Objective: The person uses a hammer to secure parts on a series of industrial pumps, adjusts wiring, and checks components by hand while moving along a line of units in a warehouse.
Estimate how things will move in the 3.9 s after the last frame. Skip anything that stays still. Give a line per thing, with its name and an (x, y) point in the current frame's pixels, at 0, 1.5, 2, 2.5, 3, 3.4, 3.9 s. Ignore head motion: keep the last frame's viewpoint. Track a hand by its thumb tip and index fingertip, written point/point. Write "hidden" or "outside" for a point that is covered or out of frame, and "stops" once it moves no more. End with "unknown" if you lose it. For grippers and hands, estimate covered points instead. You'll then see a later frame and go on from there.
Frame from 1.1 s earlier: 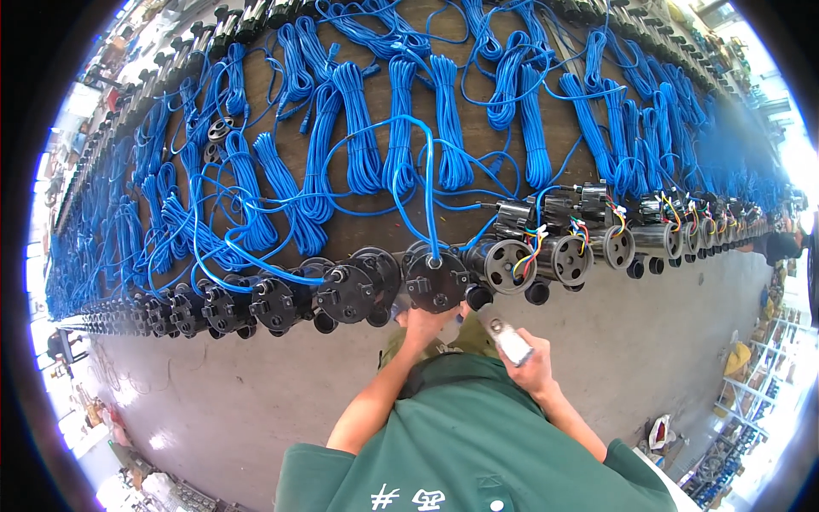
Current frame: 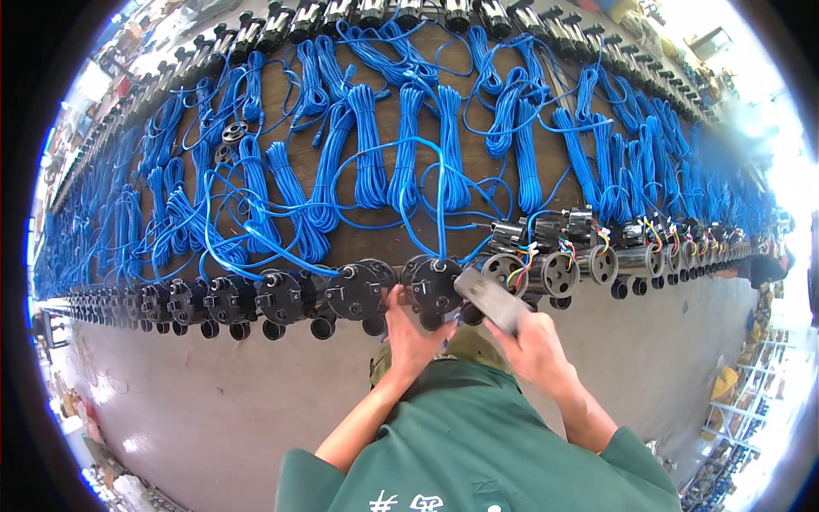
metal hammer with dark handle: (494, 303) (613, 265) stops
small white rounded case: hidden hidden hidden hidden (540, 377) (496, 430) (485, 452)
left hand: (448, 322)/(396, 285) (460, 362)/(453, 364) (444, 377)/(435, 376) (432, 378)/(419, 375) (524, 372)/(523, 363) (484, 439)/(486, 411) (479, 460)/(469, 433)
right hand: (489, 331)/(497, 316) (572, 325)/(571, 328) (527, 344)/(523, 344) (542, 353)/(540, 331) (534, 397)/(543, 375) (501, 448)/(496, 421) (499, 476)/(485, 436)

